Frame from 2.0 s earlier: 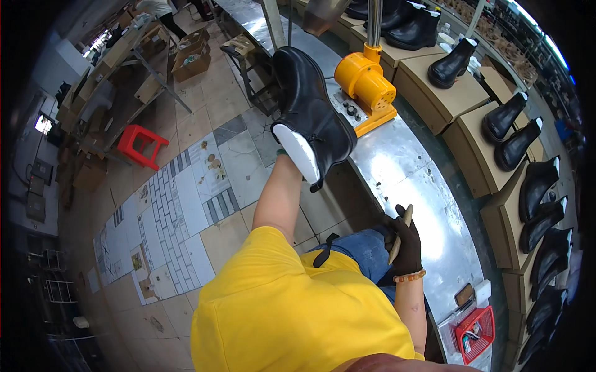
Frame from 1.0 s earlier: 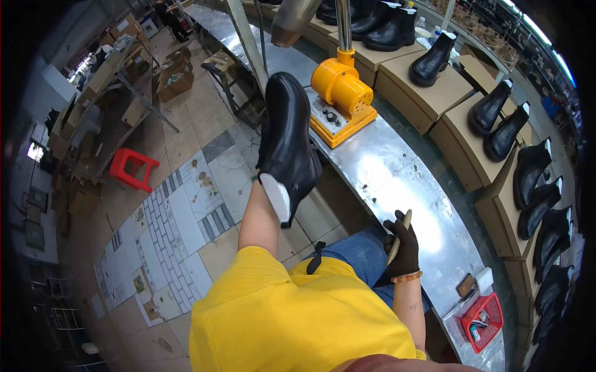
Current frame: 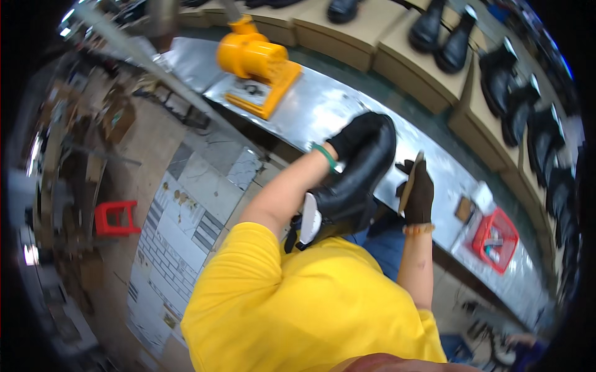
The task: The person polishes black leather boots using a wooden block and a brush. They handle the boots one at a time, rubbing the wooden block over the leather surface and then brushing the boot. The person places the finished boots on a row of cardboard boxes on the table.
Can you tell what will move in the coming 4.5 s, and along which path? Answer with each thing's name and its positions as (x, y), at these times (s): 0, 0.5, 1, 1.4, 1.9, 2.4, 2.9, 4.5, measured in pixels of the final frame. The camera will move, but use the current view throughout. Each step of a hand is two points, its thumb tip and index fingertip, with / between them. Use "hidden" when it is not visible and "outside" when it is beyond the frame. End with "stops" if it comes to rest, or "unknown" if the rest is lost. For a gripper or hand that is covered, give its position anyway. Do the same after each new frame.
black leather ankle boot: (346, 184) (354, 186) (354, 185) (354, 183) (355, 183) (355, 182) (356, 182) (371, 175)
tapered wooden stick: (411, 183) (431, 144) (428, 148) (426, 152) (428, 147) (426, 140) (419, 118) (435, 119)
left hand: (378, 124)/(385, 123) (377, 130)/(381, 127) (375, 128)/(380, 126) (375, 130)/(379, 125) (375, 132)/(380, 127) (372, 130)/(379, 127) (378, 133)/(382, 127) (388, 139)/(387, 133)
right hand: (420, 160)/(407, 165) (454, 126)/(444, 130) (453, 129)/(440, 136) (452, 134)/(440, 141) (428, 126)/(423, 130) (440, 121)/(431, 129) (423, 97)/(421, 102) (423, 113)/(418, 104)

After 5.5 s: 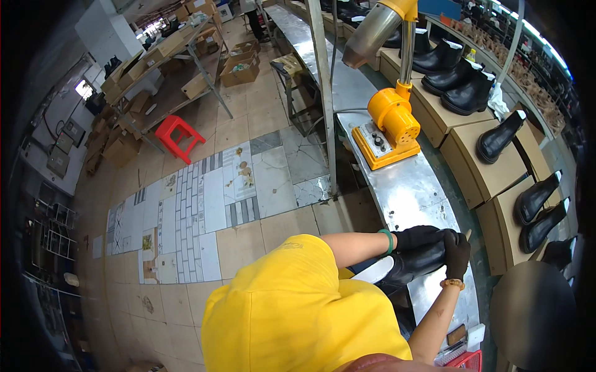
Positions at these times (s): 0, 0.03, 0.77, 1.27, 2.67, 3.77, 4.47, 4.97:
black leather ankle boot: (412, 262) (412, 263) (418, 283) (422, 275) (433, 259) (419, 274) (400, 217) (376, 186)
tapered wooden stick: (463, 246) (464, 246) (450, 289) (438, 314) (434, 319) (434, 318) (447, 238) (432, 264)
left hand: (444, 235)/(443, 238) (444, 235)/(443, 238) (385, 281)/(399, 275) (403, 228)/(408, 240) (450, 173)/(460, 197) (419, 240)/(423, 246) (390, 215)/(399, 217) (364, 158)/(376, 164)
right hand: (448, 233)/(455, 235) (448, 234)/(455, 235) (462, 278)/(458, 276) (453, 304)/(452, 299) (435, 312)/(443, 305) (441, 309)/(449, 305) (443, 224)/(454, 223) (431, 253)/(439, 248)

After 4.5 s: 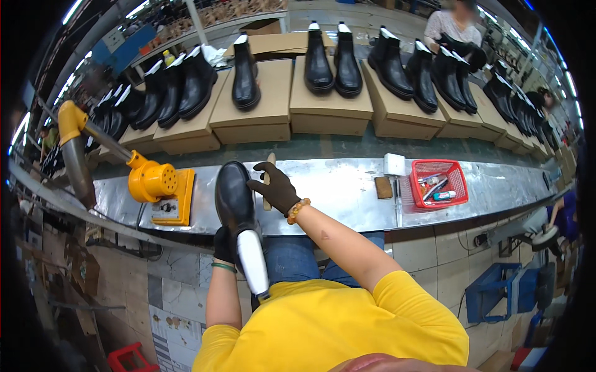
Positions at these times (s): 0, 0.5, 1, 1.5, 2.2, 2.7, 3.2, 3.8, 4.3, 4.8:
black leather ankle boot: (239, 216) (194, 233) (160, 216) (169, 230) (300, 219) (296, 216) (295, 218) (296, 218) (296, 220) (294, 226)
tapered wooden stick: (268, 181) (292, 202) (295, 204) (294, 205) (378, 170) (337, 146) (325, 144) (327, 143) (325, 143) (315, 149)
left hand: (232, 226)/(241, 215) (164, 235)/(178, 223) (128, 223)/(136, 215) (138, 233)/(149, 223) (305, 188)/(307, 196) (304, 184)/(306, 196) (303, 186)/(305, 197) (300, 186)/(304, 197) (302, 189)/(305, 198) (303, 196)/(308, 201)
right hand: (251, 184)/(259, 168) (283, 199)/(283, 188) (290, 201)/(288, 192) (290, 200)/(289, 188) (384, 156)/(381, 155) (340, 126)/(337, 134) (321, 128)/(320, 140) (330, 124)/(325, 136) (330, 127)/(324, 138) (301, 152)/(307, 162)

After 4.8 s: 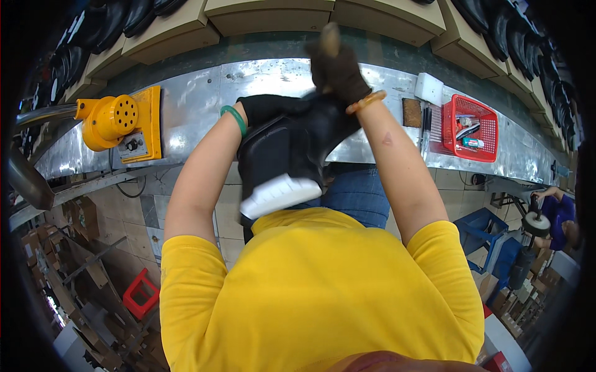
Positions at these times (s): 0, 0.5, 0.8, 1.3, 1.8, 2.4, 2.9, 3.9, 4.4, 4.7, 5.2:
black leather ankle boot: (291, 151) (291, 168) (292, 172) (294, 180) (271, 162) (245, 99) (248, 95) (241, 90) (273, 85) stops
tapered wooden stick: (330, 54) (373, 80) (385, 92) (391, 154) (384, 149) (335, 142) (382, 111) stops
black and clear brush pen: (426, 129) (426, 129) (426, 129) (426, 129) (426, 129) (426, 129) (406, 131) (358, 136) (355, 160) (375, 157) (372, 152)
left hand: (303, 111)/(309, 115) (296, 135)/(303, 105) (234, 161)/(237, 159) (246, 171)/(245, 150) (204, 151)/(213, 126) (248, 114)/(250, 96) (252, 104)/(250, 90) (237, 120)/(255, 96) (279, 96)/(278, 78) (292, 105)/(277, 81) (308, 114)/(287, 91)
right hand: (304, 53)/(311, 67) (367, 54)/(362, 63) (375, 67)/(375, 75) (376, 151)/(369, 144) (369, 139)/(359, 130) (317, 143)/(324, 125) (407, 110)/(423, 101) (347, 125)/(348, 107) (343, 166)/(341, 142) (377, 179)/(376, 149) (365, 180)/(366, 162)

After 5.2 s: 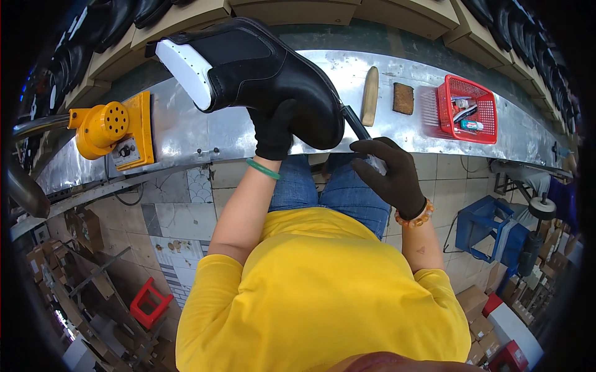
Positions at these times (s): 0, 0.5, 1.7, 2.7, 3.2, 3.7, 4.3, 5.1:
black leather ankle boot: (259, 79) hidden (192, 107) (283, 83) (379, 70) outside outside outside
black and clear brush pen: (362, 137) (363, 136) (320, 107) (404, 93) (400, 96) (396, 100) stops
white sponge block: (422, 72) (422, 72) (422, 72) (397, 57) (392, 57) stops
right hand: (357, 167)/(357, 148) (358, 163)/(358, 151) (332, 108)/(328, 101) (404, 100)/(412, 86) (347, 123)/(345, 98) outside outside outside

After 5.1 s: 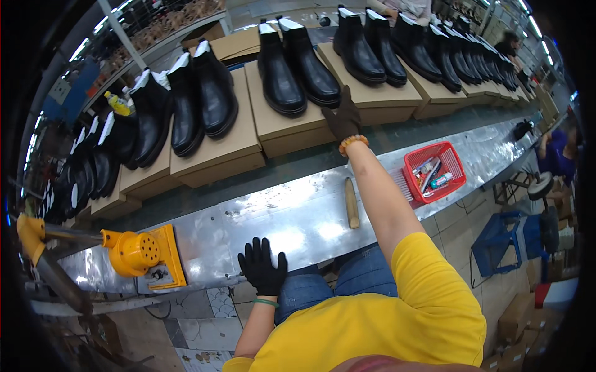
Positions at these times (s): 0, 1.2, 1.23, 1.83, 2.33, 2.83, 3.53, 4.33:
black leather ankle boot: (186, 108) (186, 108) (186, 108) (186, 108) (186, 108) (123, 142) (122, 145) (213, 253)
left hand: (279, 255)/(264, 241) (270, 233)/(251, 217) (270, 233)/(251, 217) (269, 234)/(250, 219) (182, 202)/(180, 195) (125, 141)/(105, 150) (113, 136)/(99, 137) (169, 260)/(151, 224)
right hand: (320, 109)/(347, 85) (289, 248)/(284, 228) (289, 248)/(284, 228) unknown

